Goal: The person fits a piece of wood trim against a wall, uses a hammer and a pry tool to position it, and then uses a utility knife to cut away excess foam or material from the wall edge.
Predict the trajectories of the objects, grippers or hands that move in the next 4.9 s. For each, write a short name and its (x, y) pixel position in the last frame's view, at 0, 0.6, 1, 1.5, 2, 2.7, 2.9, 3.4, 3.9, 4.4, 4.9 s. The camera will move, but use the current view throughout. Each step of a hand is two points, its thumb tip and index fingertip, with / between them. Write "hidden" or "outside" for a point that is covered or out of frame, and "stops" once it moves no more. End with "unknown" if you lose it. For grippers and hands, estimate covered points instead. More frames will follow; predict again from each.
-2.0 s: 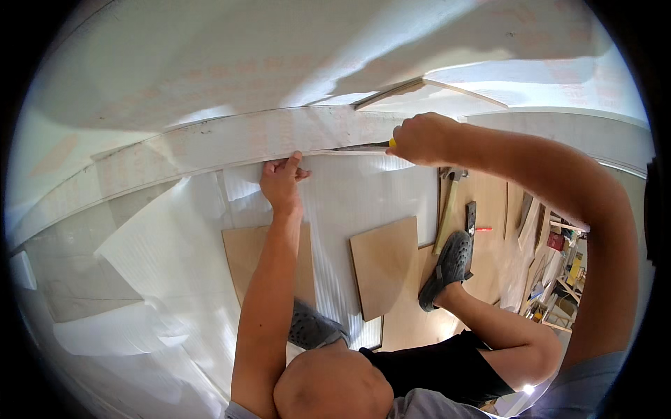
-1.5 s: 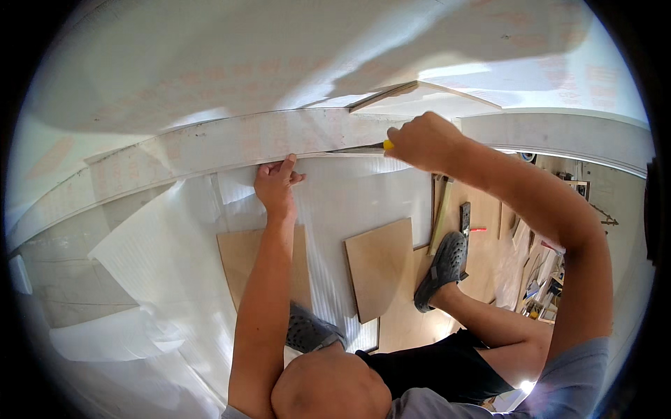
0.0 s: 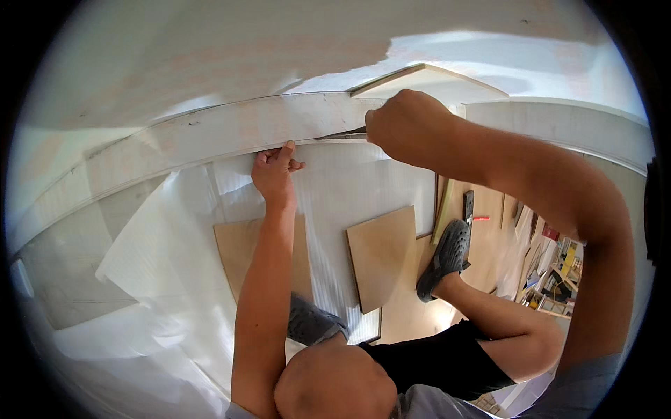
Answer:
yellow-handled chisel: (356, 131) (341, 135) (324, 128) (322, 138) (339, 134) (353, 130) (353, 126) (349, 132) (354, 127) (355, 121) (507, 176)
long thin wood trim strip: (333, 141) (332, 140) (326, 139) (321, 139) (339, 138) (343, 140) (345, 139) (348, 141) (349, 140) (349, 137) (363, 140)
left hand: (292, 144)/(285, 148) (292, 141)/(284, 148) (285, 142)/(277, 148) (294, 141)/(286, 146) (299, 133)/(290, 139) (299, 138)/(287, 142) (301, 138)/(288, 142) (301, 137)/(289, 142) (304, 138)/(292, 143) (297, 138)/(286, 141) (292, 139)/(286, 142)
right hand: (384, 139)/(396, 130) (386, 143)/(390, 141) (358, 127)/(366, 119) (365, 130)/(364, 128) (376, 134)/(385, 131) (374, 138)/(393, 129) (381, 126)/(400, 125) (394, 131)/(397, 133) (392, 134)/(399, 132) (373, 127)/(391, 114) (517, 196)/(532, 188)

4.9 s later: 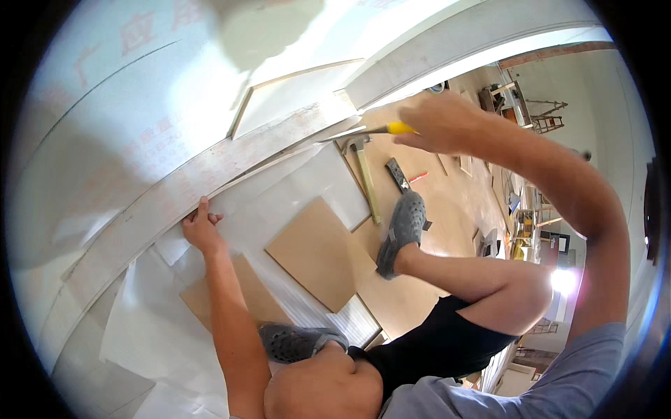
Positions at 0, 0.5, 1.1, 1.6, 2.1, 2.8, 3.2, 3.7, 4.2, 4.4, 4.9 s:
yellow-handled chisel: (382, 129) (400, 189) (324, 182) (362, 188) (372, 193) (411, 172) (416, 168) (416, 167) (405, 171) (379, 173) (333, 213)
short laminate floorboard offcut: (313, 253) (313, 253) (313, 253) (306, 264) (317, 251) (384, 190) (391, 175) stops
claw hammer: (364, 175) (364, 175) (340, 161) (381, 162) (392, 169) (414, 158) (420, 165) stops
long thin wood trim strip: (257, 170) (255, 165) (276, 159) stops
left hand: (204, 199)/(201, 203) (191, 201)/(192, 205) (203, 289)/(200, 285) (277, 291)/(259, 294) (282, 269)/(272, 274) (358, 198)/(352, 200) (360, 185)/(360, 189) (323, 157)/(320, 159) (282, 185)/(276, 175) (282, 188)/(277, 182) (282, 186)/(281, 169)
right hand: (400, 140)/(416, 123) (416, 199)/(420, 191) (337, 191)/(343, 183) (369, 198)/(375, 188) (377, 201)/(386, 192) (408, 178)/(413, 173) (411, 178)/(416, 174) (411, 177)/(417, 173) (402, 178)/(408, 173) (385, 182)/(389, 175) (347, 214)/(348, 202)

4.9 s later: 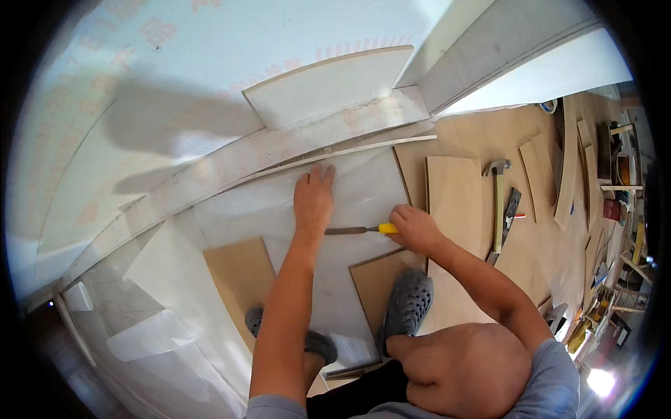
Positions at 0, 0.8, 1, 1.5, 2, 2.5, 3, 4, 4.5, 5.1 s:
yellow-handled chisel: (374, 228) (368, 232) (370, 230) (364, 231) (378, 213) (394, 190) (307, 152) (304, 151) (311, 155) (312, 163)
long thin wood trim strip: (330, 154) (330, 154) (330, 154) (330, 154) (330, 154) (330, 154) (316, 159) stops
left hand: (326, 185)/(329, 167) (350, 174)/(333, 161) (352, 181)/(337, 165) (384, 182)/(379, 163) (382, 236)/(391, 227) (286, 173)/(292, 170) (298, 160)/(300, 167) (301, 161)/(303, 168) stops
right hand: (390, 234)/(395, 221) (377, 234)/(385, 223) (377, 235)/(383, 223) (373, 234)/(374, 223) (365, 234)/(363, 224) (406, 206)/(406, 189) (332, 155)/(325, 144) (317, 159)/(335, 139) (326, 162)/(341, 146) (319, 175)/(345, 163)

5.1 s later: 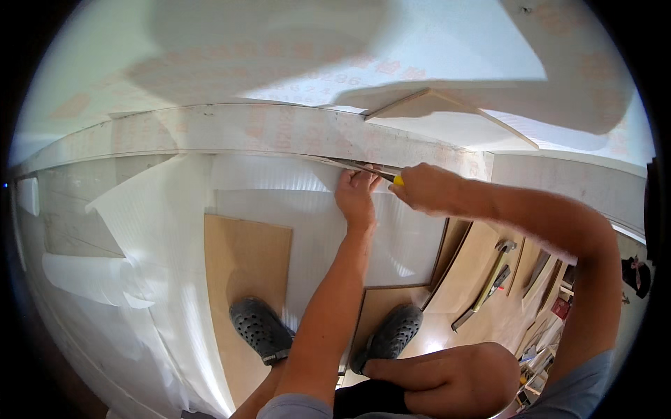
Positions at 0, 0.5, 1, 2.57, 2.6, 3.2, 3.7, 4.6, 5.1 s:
yellow-handled chisel: (386, 176) (394, 170) (385, 169) (377, 167) (376, 168) (368, 170) (369, 164) (374, 164) (363, 166)
right hand: (391, 194)/(416, 193) (397, 184)/(419, 192) (390, 182)/(415, 192) (387, 181)/(414, 188) (384, 180)/(412, 187) (376, 183)/(394, 182) (381, 172)/(382, 181) (391, 168)/(389, 165) (373, 180)/(381, 186)

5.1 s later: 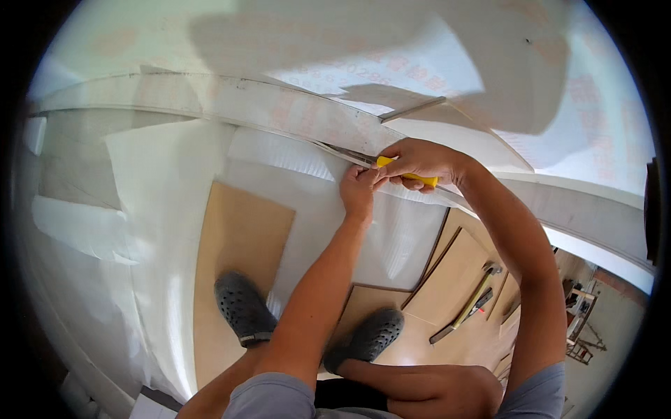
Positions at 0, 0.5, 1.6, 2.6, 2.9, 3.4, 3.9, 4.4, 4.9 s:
yellow-handled chisel: (377, 160) (379, 162) (403, 303) (408, 297) (417, 303) (433, 243) (398, 169) (386, 160) (375, 159)
long thin wood trim strip: (369, 168) (327, 154) (400, 159) (380, 148) (371, 161) (371, 159) (371, 158) (367, 162) (366, 163)
left hand: (376, 166)/(376, 169) (371, 173)/(368, 167) (331, 143)/(335, 138) (326, 132)/(332, 130) (327, 143)/(325, 144) (345, 146)/(339, 149) (352, 149)/(346, 155) (353, 153)/(351, 158) (352, 154)/(350, 159)
right hand: (385, 173)/(390, 182) (376, 179)/(391, 187) (393, 309)/(398, 304) (404, 310)/(409, 303) (413, 312)/(416, 305) (440, 256)/(431, 257) (410, 176)/(414, 184) (399, 164)/(405, 168) (378, 164)/(388, 178)

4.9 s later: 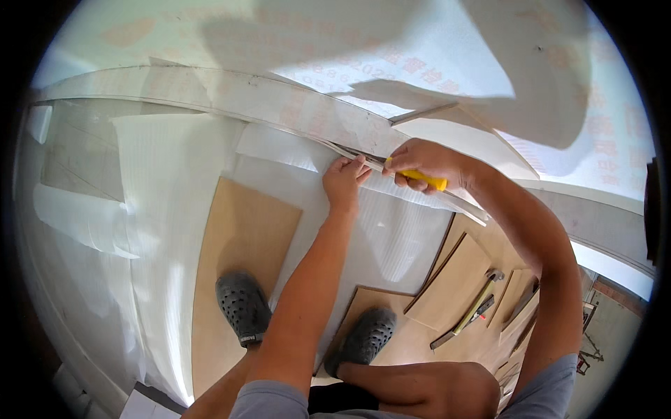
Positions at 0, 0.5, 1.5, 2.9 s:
yellow-handled chisel: (386, 161) (371, 175) (388, 162) (378, 168)
long thin wood trim strip: (373, 167) (364, 164) (375, 167) (360, 161)
right hand: (389, 167)/(398, 181) (373, 189)/(393, 199) (393, 168)/(408, 175) (382, 177)/(391, 184)

